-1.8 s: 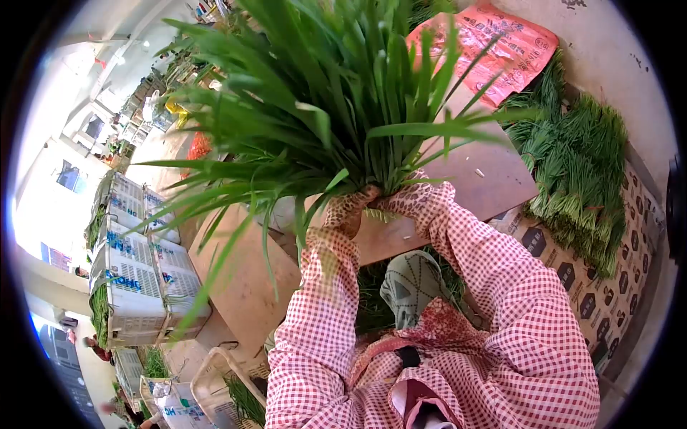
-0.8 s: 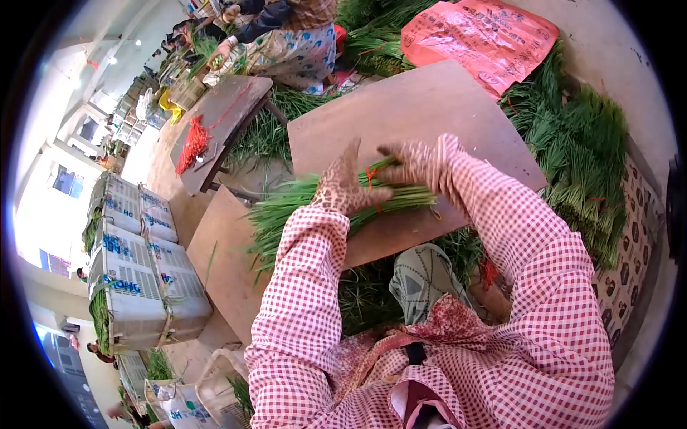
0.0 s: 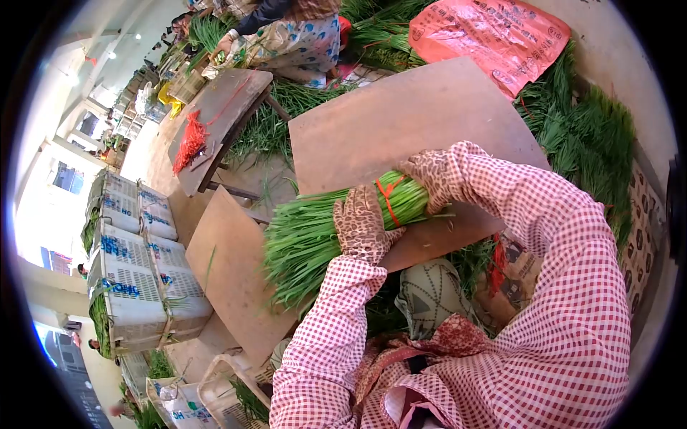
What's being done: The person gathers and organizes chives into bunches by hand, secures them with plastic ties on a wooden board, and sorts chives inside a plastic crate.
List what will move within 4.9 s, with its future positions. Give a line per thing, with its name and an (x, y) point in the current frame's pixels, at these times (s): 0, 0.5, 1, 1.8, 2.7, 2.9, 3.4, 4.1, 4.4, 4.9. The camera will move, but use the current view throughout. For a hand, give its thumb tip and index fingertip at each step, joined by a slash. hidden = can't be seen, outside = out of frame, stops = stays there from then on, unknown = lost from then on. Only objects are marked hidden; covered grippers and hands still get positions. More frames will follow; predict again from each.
tied bunch of green chives: (343, 222) (345, 225) (351, 223) (353, 232) (363, 222) (362, 217) (269, 359) (299, 340) (271, 356) (256, 376)
red plastic tie: (386, 198) (387, 200) (401, 212) (406, 224) (409, 225) (394, 226) (276, 351) (322, 355) (277, 357) (277, 377)
left hand: (398, 226)/(369, 186) (401, 232)/(369, 184) (410, 236)/(394, 176) (407, 232)/(393, 180) (408, 224)/(389, 179) (398, 227)/(379, 179) (303, 352)/(296, 354) (315, 359)/(315, 337) (259, 364)/(279, 346) (256, 377)/(259, 355)
right hand: (431, 206)/(396, 157) (432, 213)/(401, 166) (435, 222)/(410, 178) (430, 253)/(420, 233) (415, 289)/(411, 278) (497, 204)/(493, 189) (374, 231)/(337, 261) (340, 383)/(332, 329) (387, 407)/(369, 391) (347, 409)/(330, 398)

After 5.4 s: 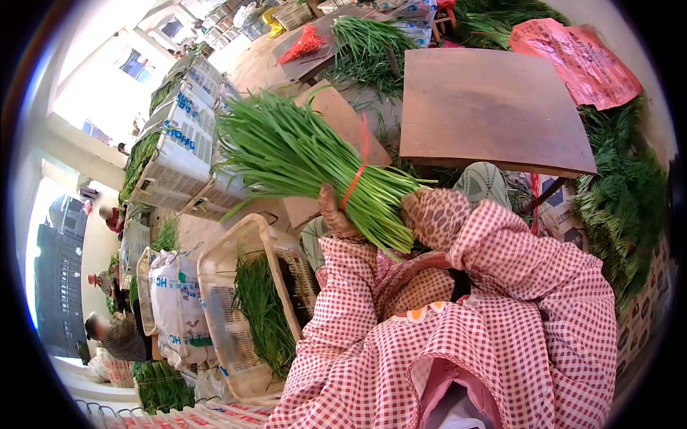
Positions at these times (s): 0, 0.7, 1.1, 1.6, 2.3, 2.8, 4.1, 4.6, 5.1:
tied bunch of green chives: (322, 169) (352, 180) (375, 175) (412, 176) (410, 172) (408, 181) (410, 175) (399, 187) (267, 199)
red plastic tie: (355, 180) (366, 250) (392, 246) (411, 251) (405, 258) (402, 259) (401, 269) (393, 274) (274, 196)
left hand: (331, 188)/(336, 170) (353, 230)/(360, 218) (373, 213)/(376, 203) (410, 224)/(402, 197) (392, 228)/(396, 207) (387, 227)/(391, 210) (389, 236)/(395, 219) (373, 242)/(380, 231) (252, 203)/(266, 185)
right hand: (404, 215)/(414, 204) (418, 157)/(418, 137) (455, 121)/(442, 121) (426, 107)/(421, 107) (440, 80)/(424, 59) (436, 58)/(425, 60) (414, 27)/(406, 31) (404, 52)/(392, 49) (444, 172)/(440, 159)

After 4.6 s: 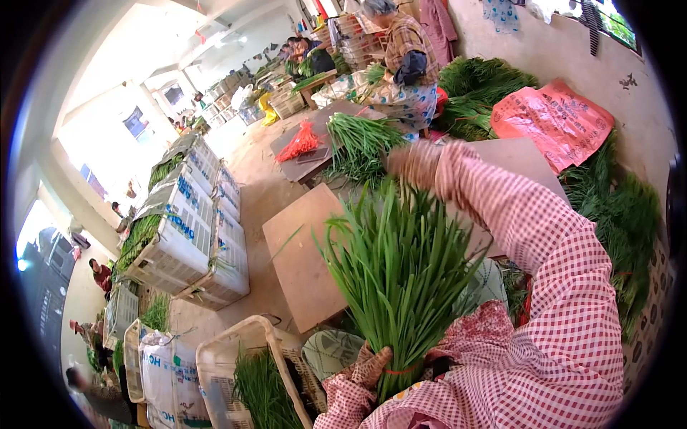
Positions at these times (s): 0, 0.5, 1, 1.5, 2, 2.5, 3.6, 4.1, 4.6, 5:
tied bunch of green chives: (399, 295) (280, 312) (507, 208) (644, 246) (603, 196) (603, 196) (603, 196) (603, 196) hidden hidden
red plastic tie: (399, 371) (287, 311) (516, 272) (632, 256) (614, 224) (597, 200) (597, 200) hidden hidden hidden
red plastic tie: hidden hidden hidden hidden hidden hidden hidden hidden (508, 231) (528, 250)
left hand: (379, 347)/(385, 336) (270, 320)/(281, 301) (540, 268)/(512, 221) (543, 283)/(533, 277) (541, 270)/(551, 242) (534, 253)/(544, 223) (537, 252)/(544, 222) (435, 254)/(426, 232) (376, 313)/(365, 300) (388, 311)/(378, 297)
right hand: (402, 172)/(392, 168) (442, 285)/(437, 272) (518, 297)/(524, 249) (637, 265)/(635, 262) (559, 322)/(561, 323) (528, 336)/(528, 337) unknown

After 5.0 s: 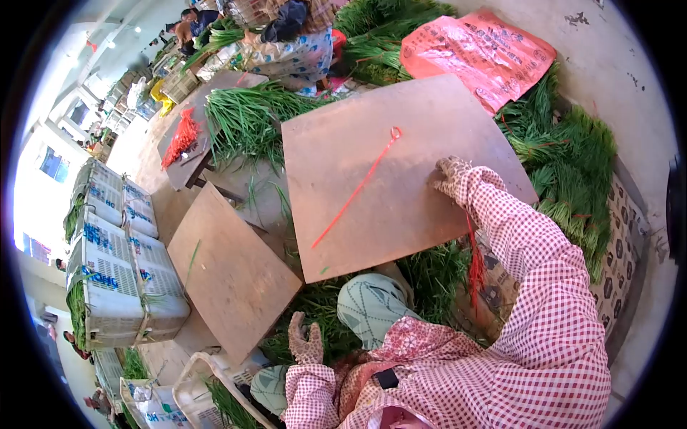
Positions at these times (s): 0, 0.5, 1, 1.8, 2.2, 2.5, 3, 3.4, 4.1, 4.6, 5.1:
red plastic tie: (357, 189) (357, 189) (358, 197) (342, 257) (342, 257) hidden hidden hidden hidden hidden hidden
left hand: (314, 327)/(298, 314) (321, 335)/(308, 323) (320, 347)/(308, 336) (310, 426)/(304, 420) outside outside outside outside outside outside outside
right hand: (436, 183)/(440, 168) (441, 169)/(439, 154) (373, 192)/(358, 175) (287, 393)/(274, 388) (254, 385)/(252, 381) (238, 405)/(237, 401) outside unknown

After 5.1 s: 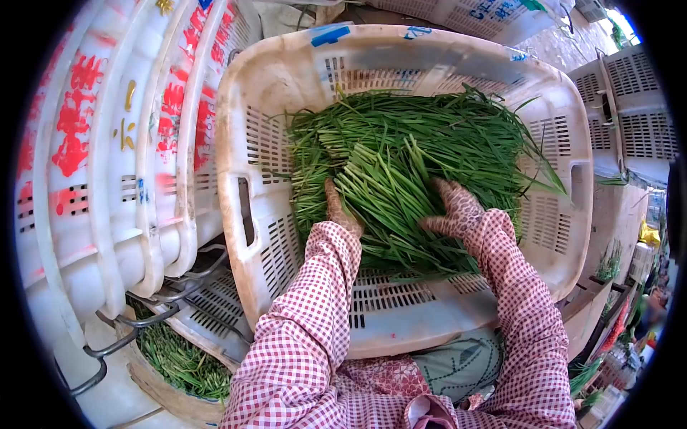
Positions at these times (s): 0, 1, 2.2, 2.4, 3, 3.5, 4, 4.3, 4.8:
handful of loose green chives: (395, 206) (411, 208) (545, 256) (556, 255) (551, 248) (560, 249) (557, 250) (518, 249) (582, 259)
left hand: (324, 180)/(350, 178) (359, 162)/(394, 165) (484, 265)/(487, 235) (460, 247)/(414, 183) (473, 195)/(456, 181) (490, 192)/(490, 176) (504, 218)/(503, 178) (470, 186)/(474, 179) (429, 222)/(423, 197)
right hand: (427, 219)/(437, 178) (419, 211)/(427, 160) (500, 238)/(523, 204) (497, 233)/(523, 199) (493, 233)/(518, 197) (487, 244)/(523, 195) (486, 232)/(506, 192) (471, 253)/(492, 203) (508, 238)/(524, 207)

